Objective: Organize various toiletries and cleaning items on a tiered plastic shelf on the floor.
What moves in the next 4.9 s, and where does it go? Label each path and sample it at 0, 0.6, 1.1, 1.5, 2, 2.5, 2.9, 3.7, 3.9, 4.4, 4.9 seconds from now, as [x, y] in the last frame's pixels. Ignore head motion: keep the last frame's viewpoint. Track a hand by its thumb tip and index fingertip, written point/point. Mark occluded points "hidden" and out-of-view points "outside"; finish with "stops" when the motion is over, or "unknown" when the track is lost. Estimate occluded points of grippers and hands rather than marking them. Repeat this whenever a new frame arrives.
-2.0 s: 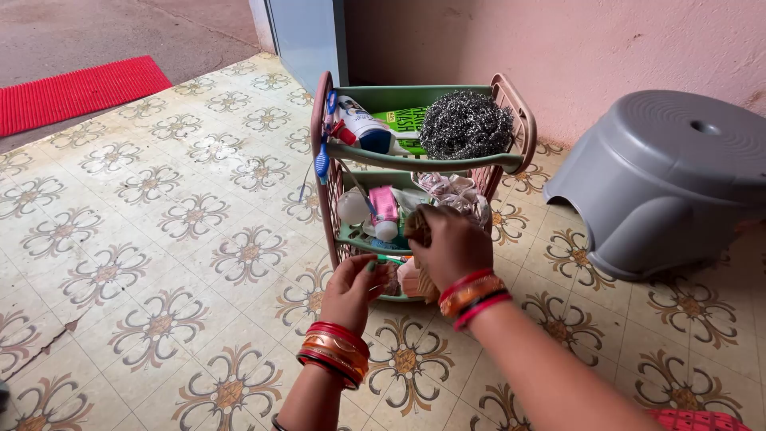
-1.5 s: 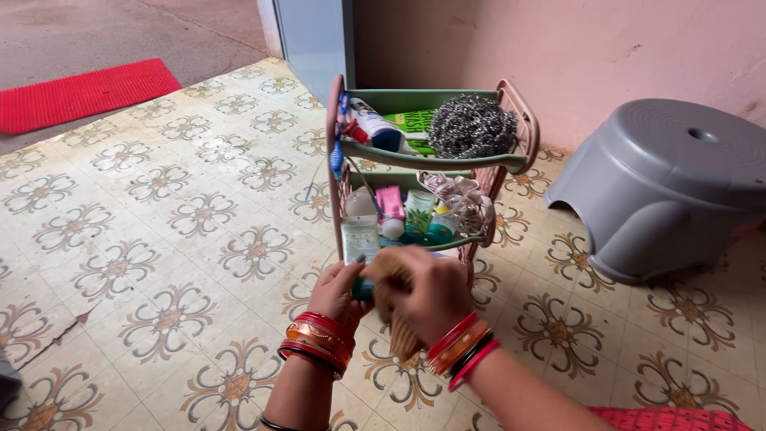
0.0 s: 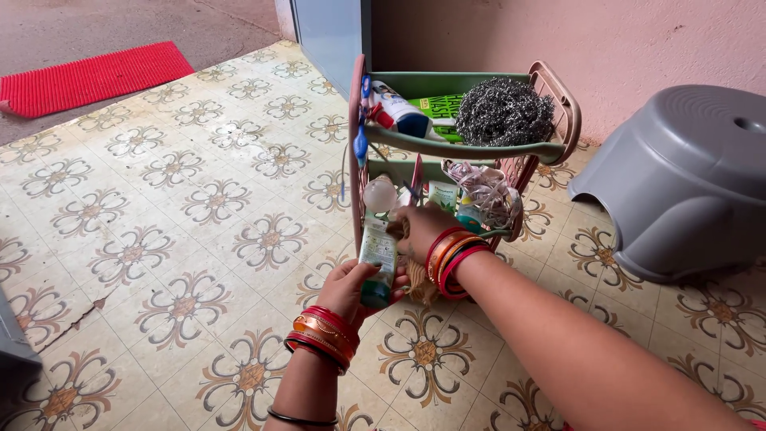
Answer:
brown cloth: [419, 283] [394, 337] [366, 398] [345, 384] [371, 378] [424, 283] [451, 284] [449, 273] [445, 295] [384, 396] [367, 385]
pale green tube with teal cap: [377, 260] [354, 308] [309, 295] [282, 303] [297, 325] stops
pink tube with white cap: [415, 186] [363, 259] [302, 279] [298, 284] [319, 329] [325, 325] [334, 319] stops
green tube with leaf print: [442, 199] [442, 199] [442, 199] [442, 199] [442, 199] [442, 199] [442, 195] [427, 194] [418, 234] [335, 296] [337, 319]
left hand: [374, 265]/[388, 263] [350, 258]/[378, 270] [298, 273]/[320, 292] [301, 290]/[305, 308] [319, 331]/[303, 338] [346, 272]/[342, 266] [393, 276]/[393, 266] [385, 273]/[393, 265] [382, 267]/[399, 264] [345, 278]/[363, 285] [333, 302]/[332, 307]
right hand: [401, 247]/[396, 217] [378, 317]/[371, 293] [318, 347]/[293, 328] [320, 344]/[290, 329] [347, 343]/[330, 323] [411, 249]/[415, 226] [412, 233]/[442, 219] [424, 222]/[451, 217] [417, 233]/[440, 232] [340, 325]/[361, 310] [342, 324]/[345, 310]

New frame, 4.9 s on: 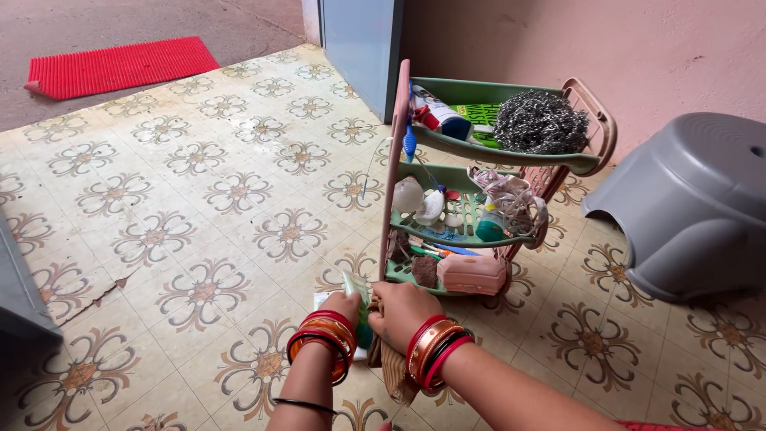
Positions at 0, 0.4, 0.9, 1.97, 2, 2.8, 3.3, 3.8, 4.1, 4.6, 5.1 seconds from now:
brown cloth: [395, 371] [384, 355] [423, 323] [496, 270] [496, 270] [482, 291] [412, 364] [384, 348] [383, 340] [406, 320] [437, 262]
green tube with leaf print: [360, 311] [333, 293] hidden [355, 306] stops
white and yellow tube with teal cap: [491, 221] [491, 221] [491, 221] [499, 201] [499, 202] [457, 220] [362, 275] [336, 298] [338, 296] [354, 270] [354, 270]
left hand: [355, 296]/[352, 301] [344, 317]/[327, 309] [357, 293]/[344, 286] [459, 265]/[434, 215] [459, 265]/[434, 215] [431, 246]/[439, 242] [360, 273]/[358, 274] [341, 312]/[323, 303] [344, 316]/[319, 299] [380, 272]/[367, 252] [409, 257]/[400, 228]
right hand: [374, 312]/[376, 299] [381, 306]/[380, 300] [404, 289]/[407, 271] [474, 224]/[506, 227] [476, 223]/[506, 227] [452, 223]/[496, 244] [375, 298]/[397, 309] [374, 290]/[378, 296] [385, 289]/[375, 289] [403, 261]/[398, 268] [428, 208]/[442, 211]

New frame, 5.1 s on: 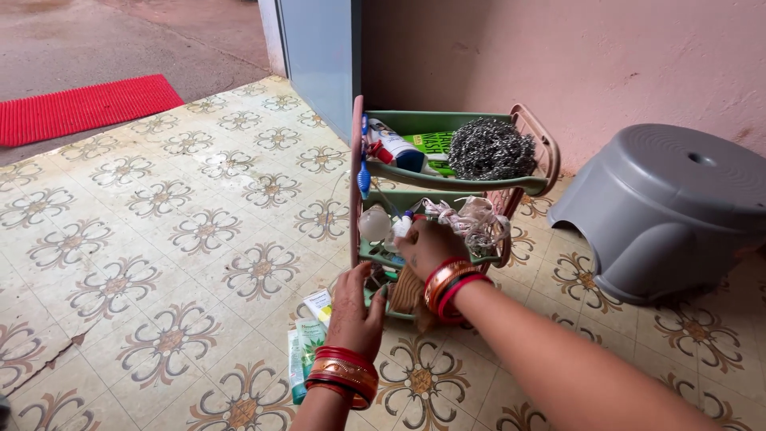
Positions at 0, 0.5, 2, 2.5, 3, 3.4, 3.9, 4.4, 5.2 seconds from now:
brown cloth: [409, 293] [407, 298] [417, 326] [372, 393] [371, 389] [404, 328] [503, 236] [482, 195] [478, 195]
small white bottle with purple cap: [402, 226] hidden [397, 240] [323, 303] [312, 344] hidden hidden hidden [339, 331]
white bottle with dark blue cap: [395, 147] [395, 147] [395, 147] [395, 147] [395, 147] [395, 147] [395, 147] [398, 138] [397, 124]
left hand: [379, 292]/[370, 264] [386, 284]/[373, 258] [381, 284]/[378, 267] [329, 305]/[331, 299] [311, 355]/[293, 338] [359, 319]/[339, 289] [430, 221]/[453, 166] [435, 183]/[442, 170] [420, 161]/[409, 157]
right hand: [396, 240]/[411, 242] [384, 255]/[398, 232] [384, 271]/[418, 228] [340, 348]/[358, 315] [368, 357]/[369, 325] [417, 311]/[411, 293] [522, 213]/[516, 194] [492, 170]/[484, 163] [487, 173]/[485, 167]

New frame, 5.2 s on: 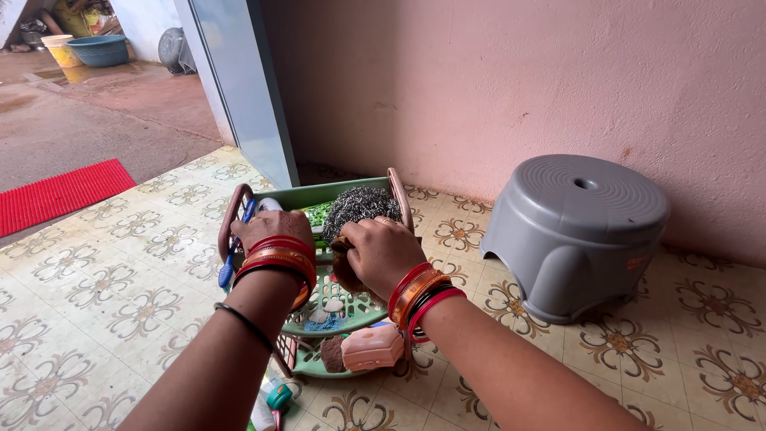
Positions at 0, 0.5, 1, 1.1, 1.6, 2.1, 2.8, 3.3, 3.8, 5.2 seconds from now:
brown cloth: [347, 268] [358, 263] [310, 345] [302, 358] outside outside outside outside [272, 400] [364, 318]
white bottle with dark blue cap: [270, 208] [292, 199] [298, 271] [292, 294] [217, 412] outside outside outside outside outside
left hand: [296, 240]/[289, 236] [251, 201]/[259, 193] [237, 313]/[253, 288] [241, 347]/[251, 308] [198, 408]/[213, 408] outside [188, 430]/outside outside [212, 413]/[193, 384] [314, 250]/[322, 218]
right hand: [351, 246]/[351, 240] [375, 244]/[361, 229] [329, 300]/[320, 285] [318, 320]/[311, 303] [235, 407]/[232, 396] [255, 423]/[261, 401] [234, 430]/[234, 419] [222, 428]/[233, 408] [280, 373]/[283, 353] [353, 293]/[361, 279]

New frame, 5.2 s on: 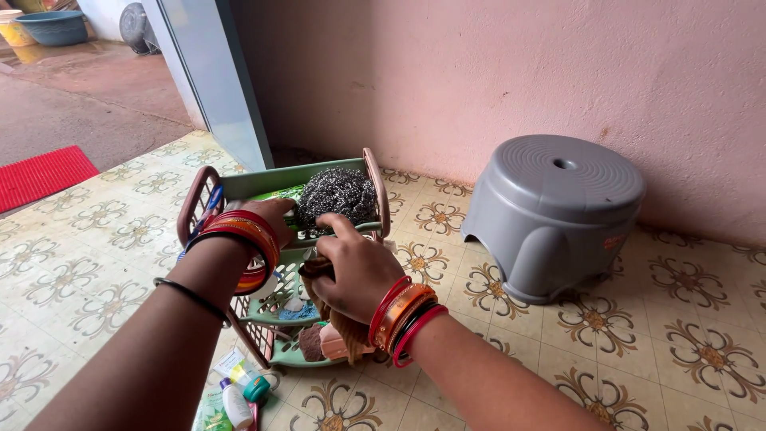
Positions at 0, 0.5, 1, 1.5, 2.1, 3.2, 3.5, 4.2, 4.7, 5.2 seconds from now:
brown cloth: [332, 304] [340, 311] [335, 311] [325, 304] [329, 323] [293, 347] [315, 385] outside outside [354, 415]
green and white flat packets: [281, 199] [297, 197] [292, 198] [287, 199] [285, 184] [233, 255] [277, 350] [314, 411] [321, 402] outside
left hand: [284, 236]/[292, 203] [277, 215]/[274, 216] [271, 190]/[278, 193] [261, 228]/[259, 225] [259, 177]/[258, 190] [172, 213]/[190, 213] [234, 305]/[236, 285] [287, 400]/[292, 390] [289, 404]/[291, 381] [308, 355]/[318, 308]
right hand: [319, 279]/[328, 264] [328, 273]/[330, 247] [321, 277]/[329, 252] [317, 272]/[328, 259] [311, 291]/[317, 268] [293, 307]/[293, 279] [336, 345]/[319, 322] [365, 405]/[360, 405] [359, 418]/[348, 406] [371, 387]/[362, 373]

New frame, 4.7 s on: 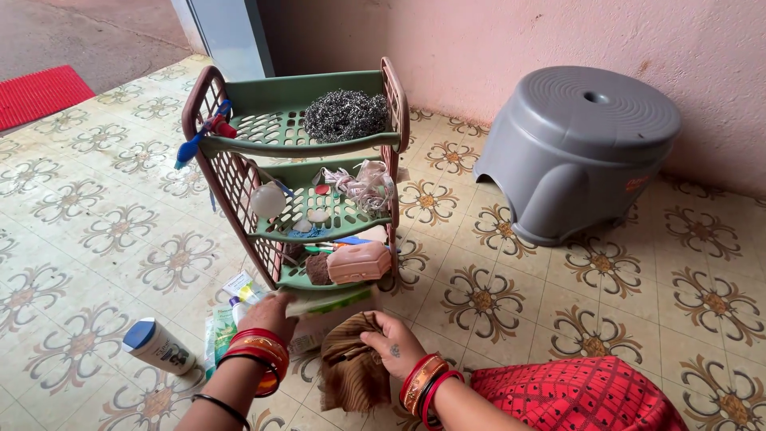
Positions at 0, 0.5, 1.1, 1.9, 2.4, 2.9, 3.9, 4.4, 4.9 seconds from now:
brown cloth: [354, 364] [357, 332] [350, 295] [356, 251] [360, 225] [368, 235] [381, 207] [385, 208] [357, 245]
steel wool scrubber: [346, 116] [346, 116] [346, 116] [346, 116] [346, 116] [334, 122] [381, 112] [338, 101] [315, 132]
green and pink tiered plastic shelf: [308, 182] [308, 182] [308, 182] [308, 182] [308, 182] [308, 182] [335, 170] [340, 167] [335, 175]
left hand: [294, 321]/[296, 301] [313, 272]/[324, 228] [312, 247]/[319, 243] [325, 201]/[325, 178] [338, 129]/[325, 102] [352, 146]/[302, 114] [378, 142]/[358, 98] [335, 117]/[321, 86] [303, 156]/[281, 119]
right hand: [361, 333]/[351, 323] [373, 308]/[365, 296] [365, 275]/[359, 262] [367, 216]/[366, 195] [364, 196]/[371, 117] [371, 205]/[360, 130] [385, 163]/[395, 140] [385, 164]/[399, 129] [352, 198]/[366, 160]

